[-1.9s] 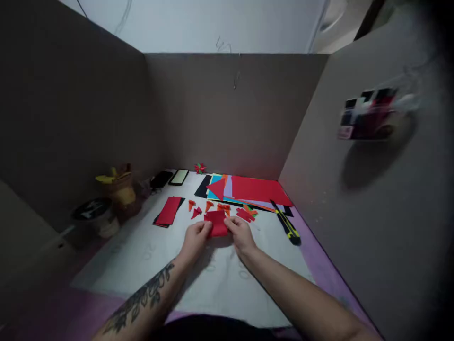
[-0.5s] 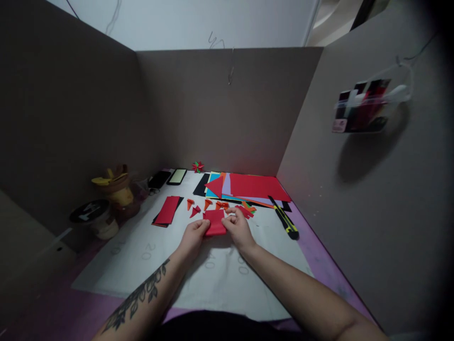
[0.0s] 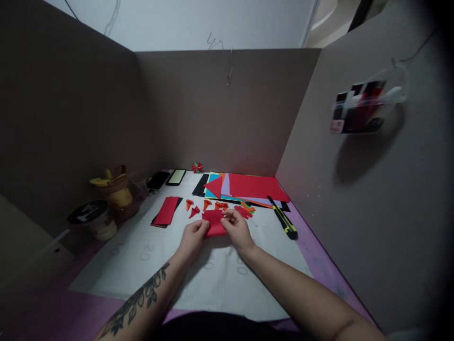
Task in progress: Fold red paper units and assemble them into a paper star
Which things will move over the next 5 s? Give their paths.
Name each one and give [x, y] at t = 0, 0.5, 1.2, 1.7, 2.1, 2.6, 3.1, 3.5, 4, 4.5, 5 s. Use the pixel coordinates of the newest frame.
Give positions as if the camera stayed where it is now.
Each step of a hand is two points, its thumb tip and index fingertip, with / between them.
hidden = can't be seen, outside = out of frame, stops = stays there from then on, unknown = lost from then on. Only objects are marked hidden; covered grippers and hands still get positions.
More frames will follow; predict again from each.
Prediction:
left hand: [211, 221]/[209, 231] [211, 221]/[210, 231] [213, 224]/[212, 233] [213, 224]/[208, 229] [213, 225]/[212, 229] [215, 227]/[214, 226] [215, 227]/[214, 224] stops
right hand: [222, 219]/[223, 215] [224, 217]/[224, 216] [221, 220]/[228, 222] [220, 224]/[225, 225] [220, 224]/[225, 225] [220, 224]/[226, 224] [221, 224]/[227, 224] [220, 223]/[227, 224] [219, 222]/[224, 224] stops

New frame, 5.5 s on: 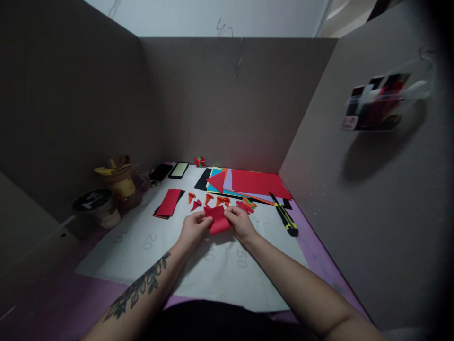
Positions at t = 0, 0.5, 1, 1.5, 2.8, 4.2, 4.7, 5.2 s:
right hand: [224, 212]/[226, 216] [223, 213]/[226, 217] [224, 213]/[225, 216] [223, 212]/[223, 213] [222, 210]/[217, 216] [221, 219]/[222, 219] [223, 221]/[222, 218] [229, 221]/[223, 220]

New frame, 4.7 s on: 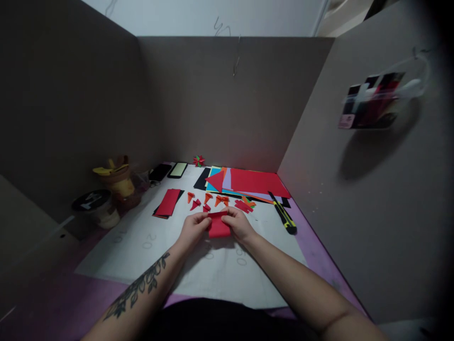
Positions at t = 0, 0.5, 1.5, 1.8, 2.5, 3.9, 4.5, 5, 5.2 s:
small red paper sheet: [219, 224] [216, 227] [214, 235] [214, 233] [212, 229] [213, 225] [213, 223] [208, 227] [208, 227]
left hand: [213, 220]/[214, 220] [210, 219]/[210, 216] [215, 224]/[214, 219] [213, 222]/[215, 224] [212, 220]/[213, 221] [208, 222]/[206, 218] [204, 214]/[205, 217] [203, 212]/[203, 220] [203, 212]/[200, 223]
right hand: [223, 220]/[221, 217] [228, 220]/[222, 219] [218, 223]/[217, 226] [217, 222]/[215, 224] [216, 219]/[215, 225] [221, 220]/[224, 225] [220, 220]/[225, 226] [215, 225]/[224, 233] [217, 224]/[224, 232]

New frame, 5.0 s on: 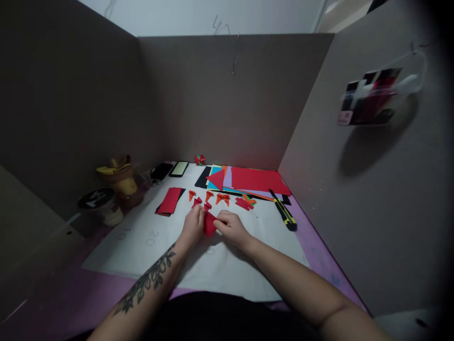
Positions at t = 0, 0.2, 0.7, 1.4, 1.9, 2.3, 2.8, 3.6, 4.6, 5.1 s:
small red paper sheet: [210, 224] [210, 224] [209, 222] [209, 223] [207, 224] [215, 214] [210, 210] [211, 205] [208, 219] [208, 220]
yellow and black utility knife: [284, 212] [284, 212] [284, 212] [284, 212] [284, 212] [284, 212] [284, 212] [284, 212] [241, 209] [239, 215]
left hand: [205, 209]/[204, 217] [205, 210]/[202, 220] [198, 208]/[195, 225] [207, 209]/[205, 217] [198, 207]/[194, 224] [207, 212]/[207, 219] [218, 217]/[216, 224] [211, 215]/[207, 224] [205, 224]/[204, 225] [205, 225]/[208, 226]
right hand: [217, 222]/[225, 230] [218, 221]/[225, 229] [218, 220]/[225, 228] [219, 222]/[224, 230] [215, 223]/[224, 231] [224, 213]/[231, 222] [220, 212]/[225, 221] [236, 198]/[238, 205] [243, 212]/[234, 204] [236, 219]/[227, 215]

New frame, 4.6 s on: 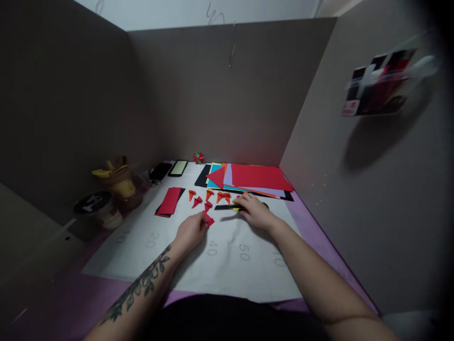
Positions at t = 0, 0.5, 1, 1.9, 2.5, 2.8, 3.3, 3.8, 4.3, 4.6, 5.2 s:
small red paper sheet: [208, 219] [208, 219] [207, 219] [207, 220] [207, 220] [207, 220] [207, 222] [207, 222] [208, 224] [208, 227] [203, 228]
yellow and black utility knife: [241, 207] [239, 213] [238, 211] [237, 214] [236, 217] [236, 218] [233, 223] [248, 192] [288, 208] stops
right hand: [243, 210]/[234, 202] [237, 217]/[227, 214] [235, 215]/[228, 213] [233, 219]/[228, 217] [234, 222]/[226, 219] [232, 224]/[226, 221] [229, 227]/[220, 223] [250, 199]/[243, 189] [255, 198]/[253, 190] [208, 242]/[210, 232] [208, 249]/[208, 240]

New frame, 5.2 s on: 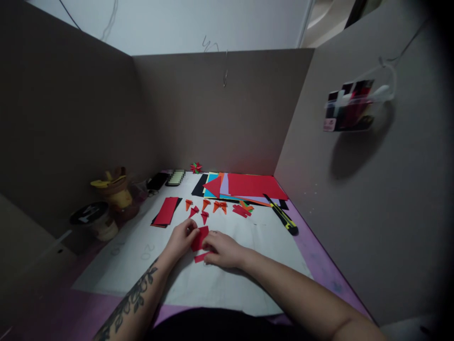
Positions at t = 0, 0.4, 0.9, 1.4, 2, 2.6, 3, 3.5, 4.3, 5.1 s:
small red paper sheet: [200, 238] [196, 224] [197, 226] [202, 224] [208, 234] [209, 232] [208, 232] [200, 226] [205, 231] [199, 222]
narrow red paper strip: [201, 258] [201, 264] [200, 281] [238, 208] hidden hidden hidden hidden hidden hidden
left hand: [197, 229]/[196, 230] [188, 219]/[189, 219] [190, 220]/[190, 220] [193, 222]/[193, 219] [204, 230]/[206, 232] [199, 229]/[203, 231] [203, 233]/[207, 232] [190, 228]/[195, 227] [193, 231]/[197, 233] [199, 225]/[200, 223]
right hand: [205, 260]/[205, 251] [206, 264]/[207, 260] [202, 291]/[199, 279] [238, 205]/[236, 200] [213, 230]/[210, 232] [220, 225]/[218, 228] [214, 229]/[210, 229] [227, 219]/[223, 221] [223, 225]/[220, 228] [264, 204]/[266, 199]

